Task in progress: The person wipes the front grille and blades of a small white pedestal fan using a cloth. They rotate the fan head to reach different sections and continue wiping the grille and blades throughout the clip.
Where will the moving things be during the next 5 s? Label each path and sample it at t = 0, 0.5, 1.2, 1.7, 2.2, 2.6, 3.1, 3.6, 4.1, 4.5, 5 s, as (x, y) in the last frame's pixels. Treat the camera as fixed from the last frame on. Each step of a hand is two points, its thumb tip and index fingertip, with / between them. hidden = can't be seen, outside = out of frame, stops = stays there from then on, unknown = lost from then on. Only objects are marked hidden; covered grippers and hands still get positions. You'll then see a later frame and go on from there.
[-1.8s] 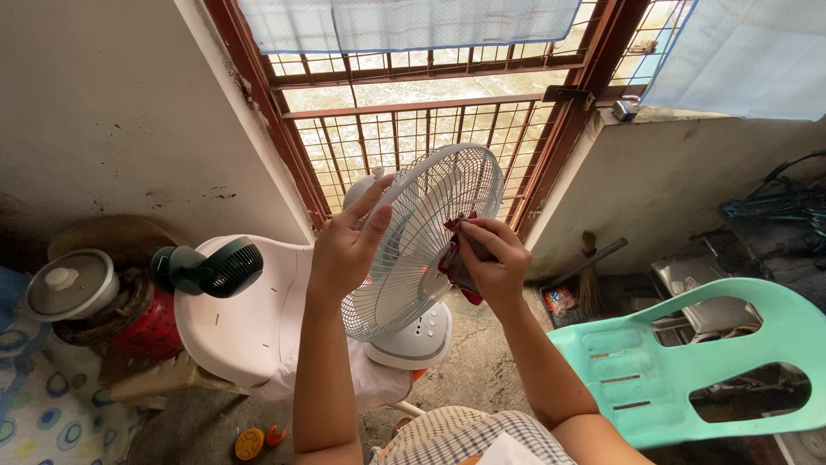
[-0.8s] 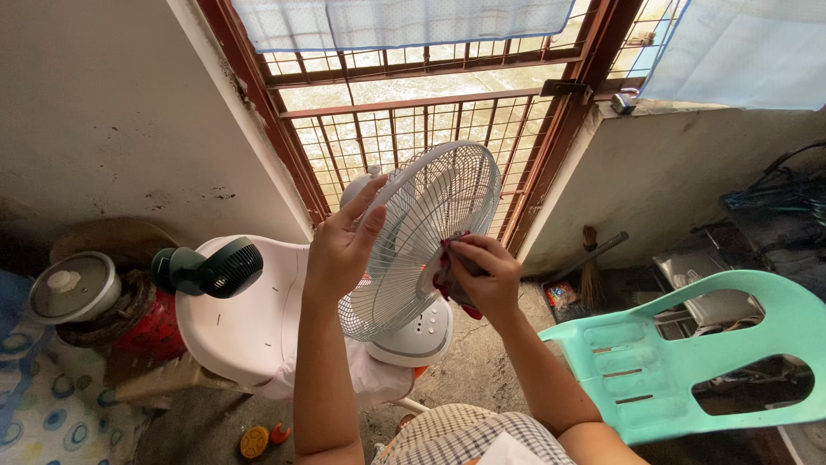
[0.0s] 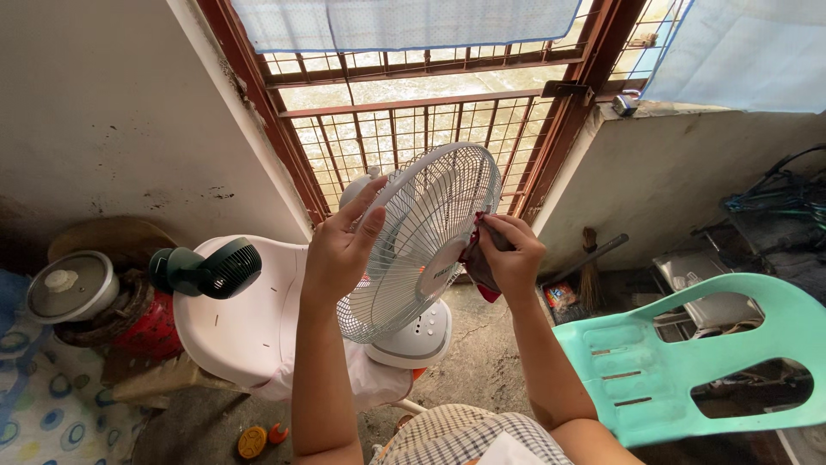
gray and maroon cloth: (480, 258) (478, 251) (484, 242) (487, 237) (485, 241) (488, 248) (491, 252) (485, 259) (484, 265) (488, 271) (488, 273)
right hand: (481, 229)/(487, 214) (476, 221)/(483, 205) (484, 207)/(492, 191) (487, 201)/(495, 186) (487, 210)/(494, 194) (488, 214)/(494, 199) (491, 218)/(496, 204) (483, 227)/(488, 213) (481, 236)/(485, 222) (480, 245)/(483, 230) (482, 243)/(485, 229)

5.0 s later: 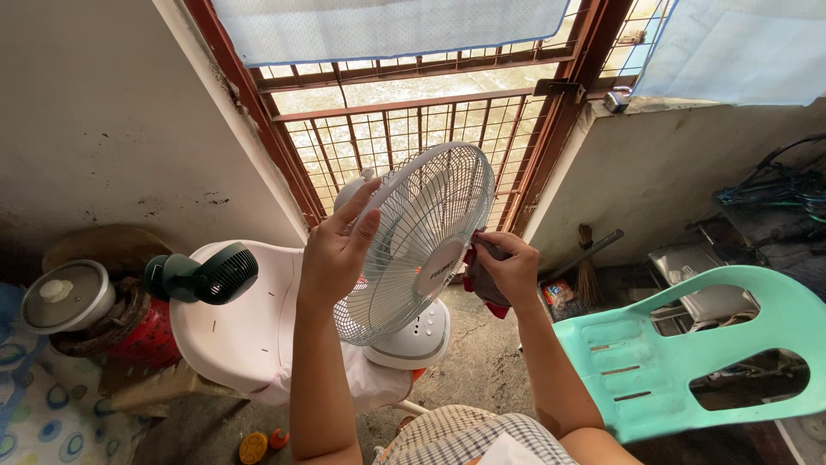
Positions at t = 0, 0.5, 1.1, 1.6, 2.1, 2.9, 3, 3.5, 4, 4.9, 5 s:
gray and maroon cloth: (484, 274) (486, 267) (488, 250) (487, 247) (486, 249) (491, 262) (492, 265) (491, 262) (492, 256) (483, 277) (481, 274)
right hand: (477, 244)/(480, 230) (485, 232)/(488, 221) (488, 214)/(493, 202) (489, 212)/(495, 198) (486, 217)/(490, 203) (489, 228)/(493, 217) (488, 229)/(494, 219) (490, 227)/(495, 215) (491, 223)/(496, 209) (480, 246)/(483, 232) (478, 244)/(481, 231)

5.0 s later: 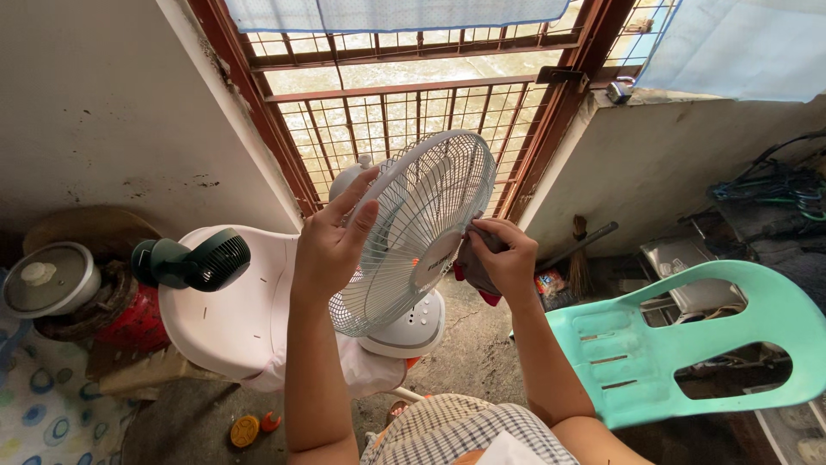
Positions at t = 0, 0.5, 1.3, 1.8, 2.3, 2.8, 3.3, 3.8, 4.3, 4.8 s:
gray and maroon cloth: (478, 265) (472, 288) (477, 270) (479, 263) (482, 250) (486, 247) (486, 255) (485, 253) (481, 265) (479, 270)
right hand: (475, 235)/(479, 222) (466, 258)/(467, 246) (472, 240)/(473, 226) (477, 234)/(478, 221) (483, 218)/(485, 206) (485, 213)/(489, 202) (488, 220)/(491, 210) (489, 219)/(491, 210) (483, 232)/(483, 223) (480, 237)/(482, 226)

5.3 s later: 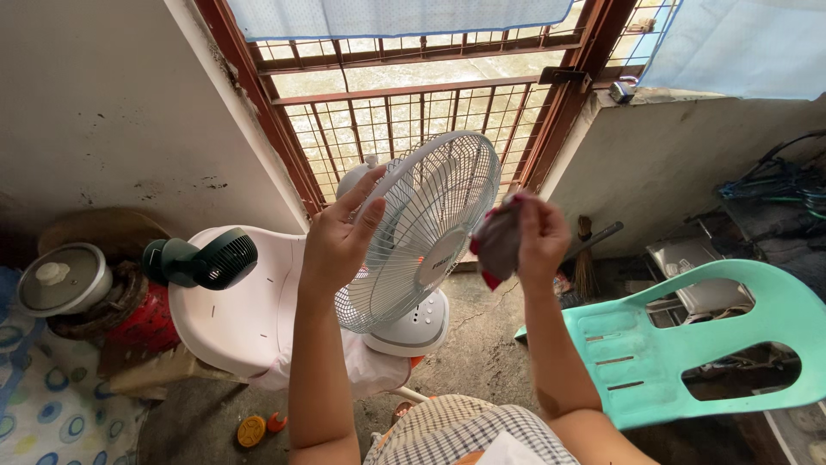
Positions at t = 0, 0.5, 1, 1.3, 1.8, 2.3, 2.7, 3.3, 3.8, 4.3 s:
white pedestal fan: (414, 245) (412, 250) (410, 244) (417, 245) (413, 243) (411, 245) (403, 248) (343, 264) (237, 370) (165, 457)
gray and maroon cloth: (497, 242) (413, 233) (494, 138) (474, 159) (436, 190) (446, 184) (488, 160) (424, 232) (339, 265) (254, 311)
left hand: (382, 201)/(381, 172) (388, 200)/(385, 166) (382, 194)/(383, 167) (397, 199)/(395, 171) (399, 203)/(399, 171) (402, 200)/(403, 168) (399, 263)/(360, 160) (291, 311)/(233, 250) outside outside
right hand: (526, 206)/(522, 201) (400, 212)/(390, 184) (520, 95)/(496, 92) (504, 126)/(468, 110) (429, 153)/(424, 143) (437, 143)/(434, 139) (498, 128)/(482, 130) (431, 189)/(400, 178) (331, 276)/(283, 225) (217, 314)/(193, 296)

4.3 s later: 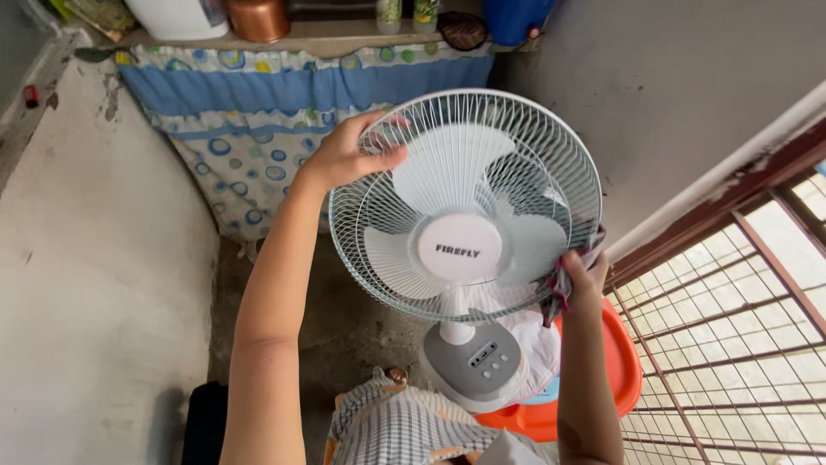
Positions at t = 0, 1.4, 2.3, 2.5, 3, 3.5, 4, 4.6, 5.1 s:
white pedestal fan: (463, 235) (439, 218) (455, 212) (456, 213) (464, 218) (468, 218) (472, 212) (474, 220) (473, 220)
gray and maroon cloth: (568, 275) (424, 125) (427, 191) (395, 219) (410, 253) (434, 255) (434, 265) (427, 276) (419, 274)
left hand: (404, 161)/(403, 130) (367, 139)/(386, 109) (400, 129)/(424, 99) (400, 133)/(424, 99) (406, 155)/(430, 99) (428, 153)/(448, 81) (452, 156)/(460, 81) (460, 159)/(467, 80) (468, 157)/(495, 85)
right hand: (569, 248)/(572, 224) (383, 133)/(408, 90) (421, 188)/(390, 185) (386, 235)/(368, 223) (402, 270)/(387, 249) (421, 274)/(414, 250) (419, 286)/(411, 259) (413, 290)/(402, 267) (404, 283)/(398, 265)

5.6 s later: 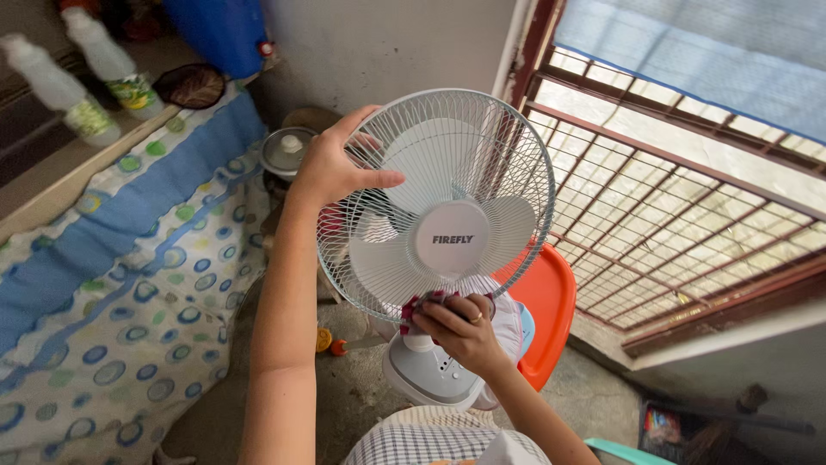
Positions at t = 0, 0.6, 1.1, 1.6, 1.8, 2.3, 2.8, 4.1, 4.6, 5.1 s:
white pedestal fan: (440, 234) (457, 231) (447, 237) (425, 232) (430, 225) (419, 228) (416, 232) (431, 255) (413, 248) (412, 248)
gray and maroon cloth: (439, 309) (470, 304) (468, 286) (448, 294) (457, 276) (452, 295) (492, 229) (509, 193) (490, 181) (511, 190)
left hand: (405, 183)/(381, 106) (423, 176)/(413, 100) (400, 182)/(382, 104) (392, 148)/(356, 135) (396, 151)/(356, 146) (381, 154)/(347, 142) (383, 163)/(345, 151) (408, 189)/(366, 166) (394, 186)/(380, 149) (402, 189)/(377, 168)
right hand: (432, 331)/(417, 317) (463, 329)/(443, 313) (466, 311)/(452, 296) (450, 317)/(432, 306) (455, 298)/(444, 286) (451, 319)/(433, 306) (482, 236)/(484, 221) (514, 151)/(514, 130) (494, 141)/(487, 140) (529, 158)/(513, 164)

